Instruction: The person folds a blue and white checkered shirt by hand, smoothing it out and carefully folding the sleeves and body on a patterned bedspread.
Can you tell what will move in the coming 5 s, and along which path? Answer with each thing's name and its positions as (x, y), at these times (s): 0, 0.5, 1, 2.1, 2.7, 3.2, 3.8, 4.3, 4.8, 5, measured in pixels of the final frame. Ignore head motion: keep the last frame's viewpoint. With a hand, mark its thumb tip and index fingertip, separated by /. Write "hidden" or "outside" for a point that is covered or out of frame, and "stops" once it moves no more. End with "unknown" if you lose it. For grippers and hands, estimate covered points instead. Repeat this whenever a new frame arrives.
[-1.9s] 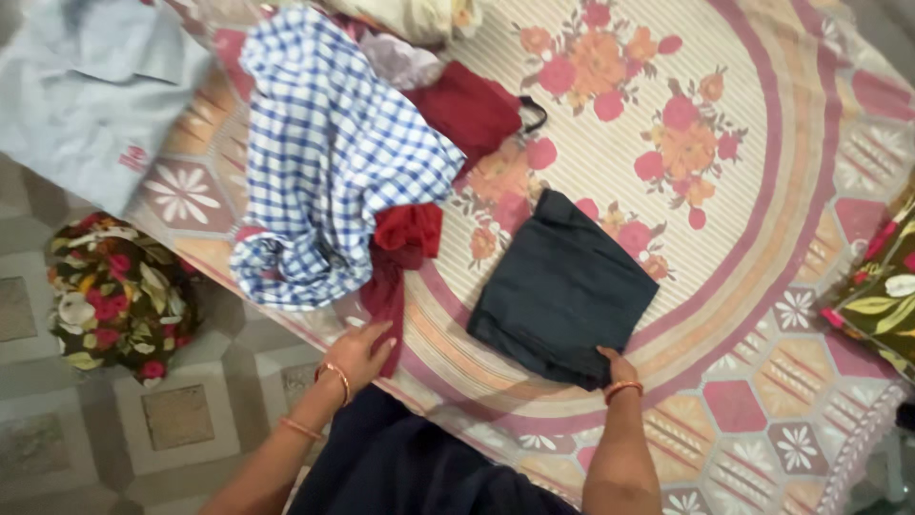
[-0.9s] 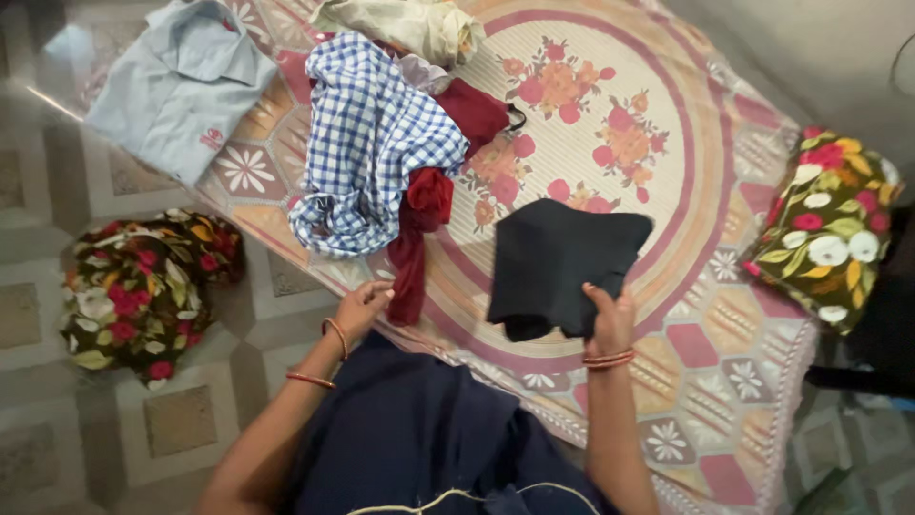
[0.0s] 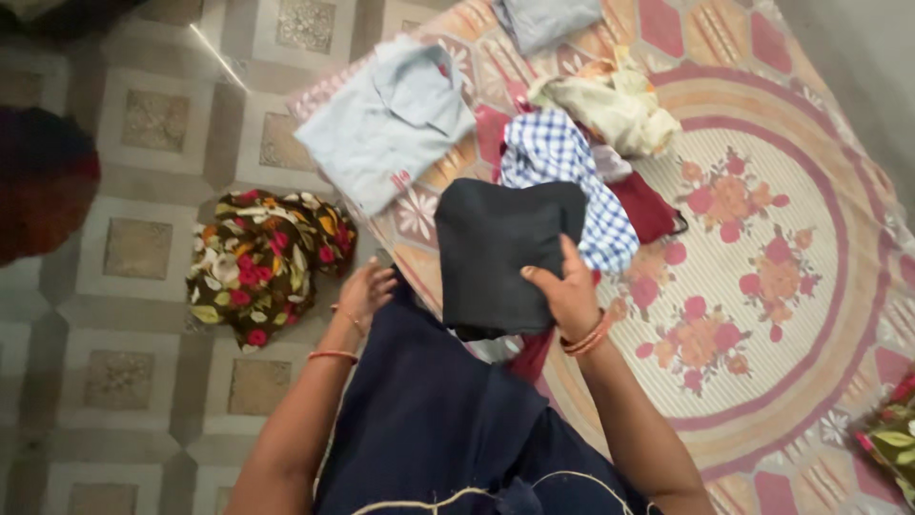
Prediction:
folded black garment: (508, 255) (381, 139) (435, 129) (583, 254) stops
blue and white checkered shirt: (565, 169) (565, 169) (541, 263) (525, 242) (614, 322) outside outside (718, 394) (684, 396) (688, 429)
left hand: (374, 262)/(380, 264) (288, 281)/(297, 277) (388, 255)/(388, 253) (507, 237)/(499, 220) (655, 445)/(676, 424) (582, 404)/(609, 369) (666, 426)/(661, 404) (688, 397)/(680, 371) (693, 418)/(701, 437) (682, 396)/(700, 417)
right hand: (525, 271)/(535, 234) (467, 183)/(460, 150) (497, 324)/(503, 311) (531, 410)/(541, 392) (625, 426)/(640, 416) outside outside outside (640, 473)/(640, 453) outside/(672, 502)

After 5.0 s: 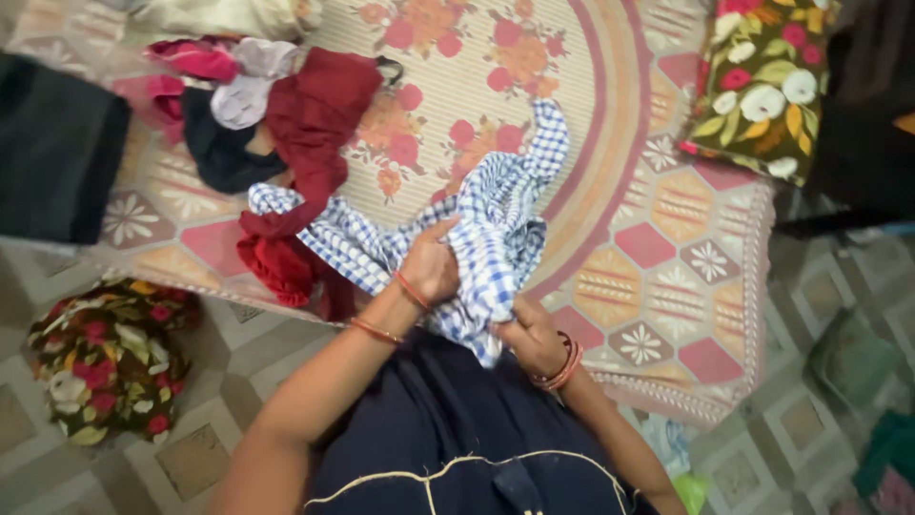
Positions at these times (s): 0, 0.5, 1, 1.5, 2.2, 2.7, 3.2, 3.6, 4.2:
blue and white checkered shirt: (479, 243) (517, 229) (562, 211) (562, 245) (539, 278) (516, 273) (531, 269) (523, 257) (516, 254)
left hand: (461, 221)/(487, 225) (440, 91)/(421, 85) outside (411, 109)/(413, 88) (493, 228)/(507, 219) (491, 249)/(502, 233) (487, 254)/(499, 238) (525, 265)/(534, 258) (527, 282)/(523, 262)
right hand: (495, 327)/(485, 312) (660, 266)/(679, 255) (793, 284)/(781, 273) (751, 281)/(723, 266) (654, 286)/(684, 268) (605, 274)/(590, 254) (642, 247)/(643, 233) (622, 240)/(621, 226) (594, 233)/(594, 216)

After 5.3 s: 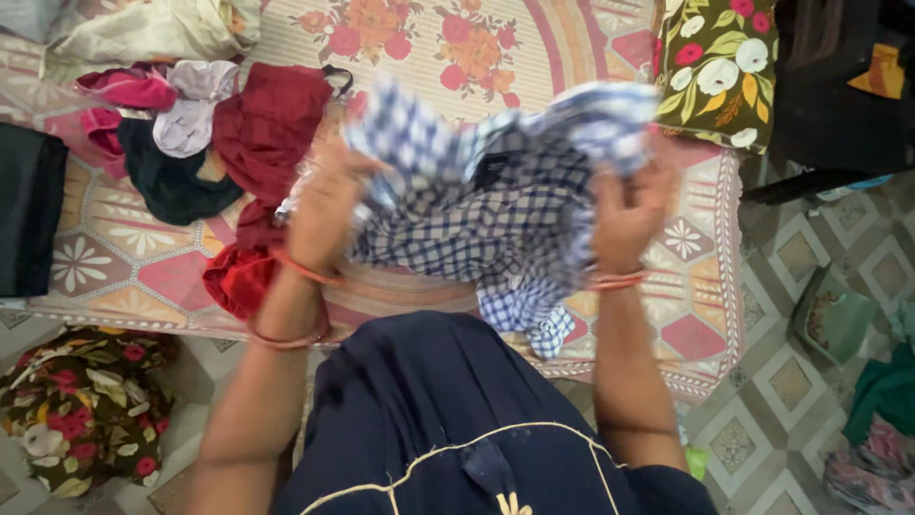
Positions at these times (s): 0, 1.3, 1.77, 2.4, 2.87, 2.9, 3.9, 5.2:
blue and white checkered shirt: (486, 200) (425, 211) (436, 220) (462, 229) (433, 214) (433, 211) (431, 215) (424, 206)
left hand: (359, 182)/(378, 174) (377, 161)/(412, 163) (420, 181)/(444, 187) (439, 231)/(452, 223) (460, 243)/(457, 230) (459, 243)/(457, 231) (454, 249)/(449, 229) (447, 229)/(445, 229)
right hand: (601, 164)/(648, 132) (459, 266)/(460, 258) (476, 265)/(472, 260) (538, 215)/(533, 199) (470, 242)/(471, 239) (469, 242)/(469, 238) (468, 257)/(471, 254) (451, 236)/(458, 227)

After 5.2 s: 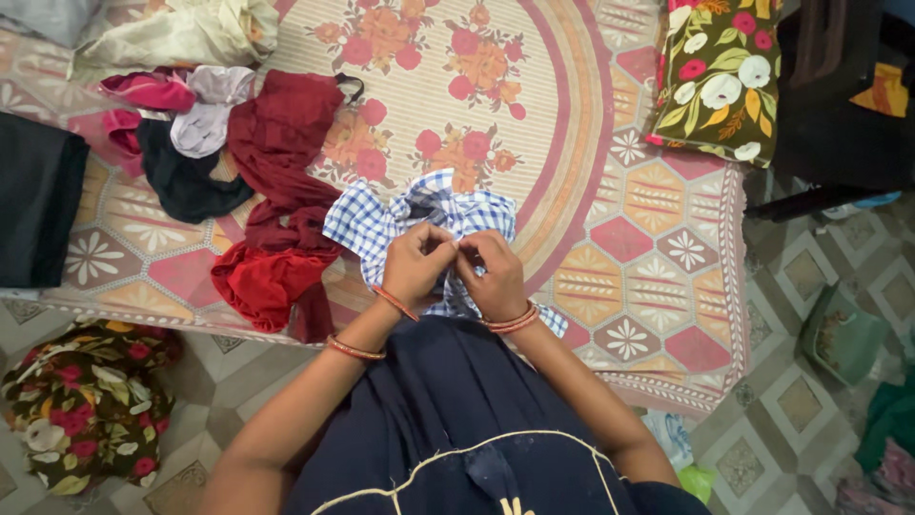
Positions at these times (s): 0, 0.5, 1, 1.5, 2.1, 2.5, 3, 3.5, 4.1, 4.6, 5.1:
blue and white checkered shirt: (429, 222) (436, 225) (443, 227) (441, 224) (445, 227) (453, 235) (460, 248) (488, 236) (468, 231) stops
left hand: (451, 245)/(449, 245) (454, 249)/(445, 236) (462, 249)/(448, 242) (473, 250)/(461, 240) (465, 266)/(461, 243) (442, 255)/(438, 247) (428, 241)/(422, 232) (470, 236)/(474, 223) (486, 266)/(485, 250) (487, 262)/(489, 253) (479, 259)/(479, 252)
right hand: (455, 252)/(463, 243) (462, 260)/(465, 250) (472, 261)/(474, 250) (487, 248)/(483, 249) (492, 253)/(490, 248) (510, 246)/(513, 241) (526, 264)/(529, 265) (545, 267)/(541, 255) (499, 265)/(499, 254) stops

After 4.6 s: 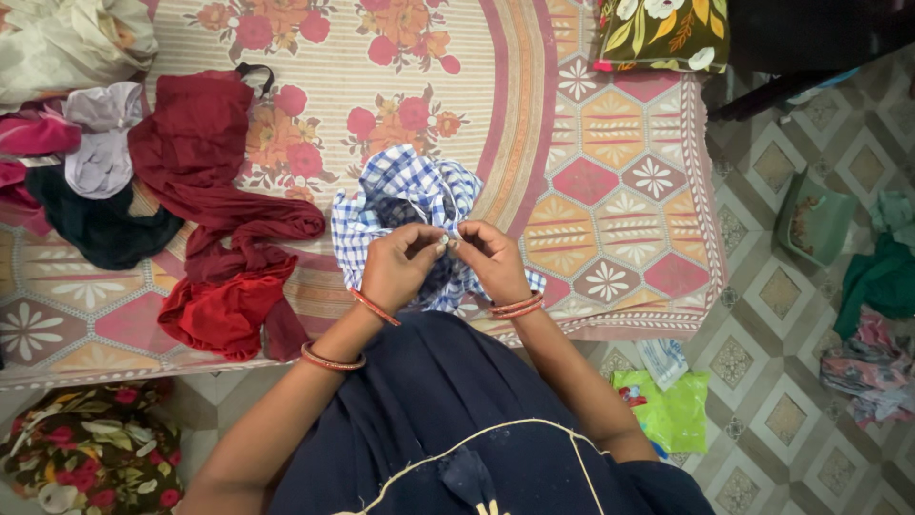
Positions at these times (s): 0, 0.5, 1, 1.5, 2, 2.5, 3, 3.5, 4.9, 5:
blue and white checkered shirt: (412, 215) (411, 212) (437, 223) (463, 215) (464, 216) (464, 217) (466, 213) (452, 213) (412, 209) (415, 215)
left hand: (440, 245)/(441, 235) (434, 244)/(433, 236) (449, 253)/(453, 247) (476, 253)/(471, 253) (479, 258)/(473, 258) (477, 255)/(469, 256) (478, 238)/(470, 237) (455, 235)/(449, 236) (428, 228)/(415, 215) (432, 227)/(418, 213)
right hand: (455, 246)/(454, 235) (452, 249)/(448, 240) (464, 258)/(466, 252) (486, 259)/(493, 254) (487, 269)/(495, 261) (491, 267)/(491, 258) (492, 251)/(493, 242) (473, 247)/(477, 235) (422, 264)/(437, 229) (439, 250)/(439, 232)

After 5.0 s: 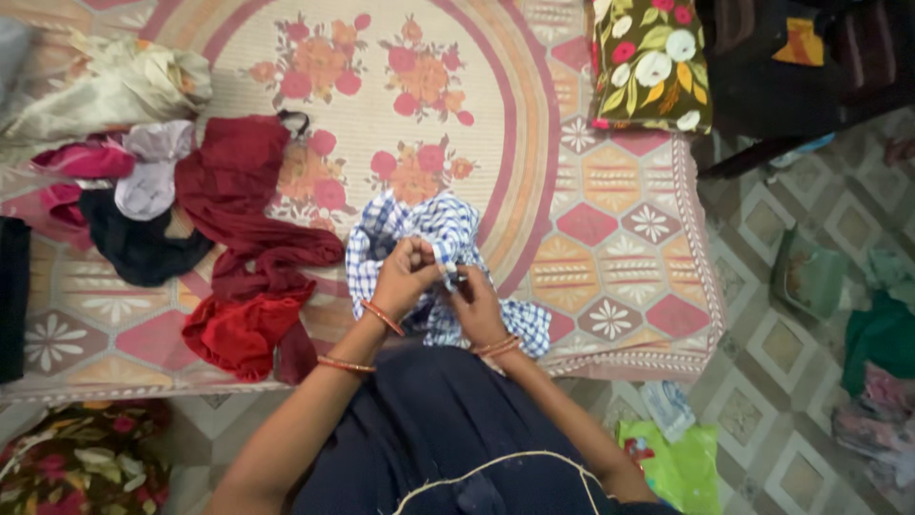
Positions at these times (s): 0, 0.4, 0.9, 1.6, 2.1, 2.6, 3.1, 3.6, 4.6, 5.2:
blue and white checkered shirt: (429, 255) (448, 257) (432, 263) (425, 258) stops
left hand: (445, 267)/(432, 252) (433, 286)/(433, 276) (430, 269)/(429, 265) (428, 283)/(433, 268) (436, 281)/(436, 270) (436, 281)/(435, 274) (433, 280)/(433, 273) (429, 279)/(431, 272) (422, 253)/(420, 256) (430, 255)/(415, 245)
right hand: (450, 288)/(451, 271) (494, 265)/(494, 256) (478, 279)/(477, 254) (457, 280)/(454, 276) (455, 283)/(452, 275) (447, 285)/(446, 279) (447, 289)/(445, 280) (445, 282)/(440, 280) (435, 268)/(438, 261) (439, 267)/(444, 263)

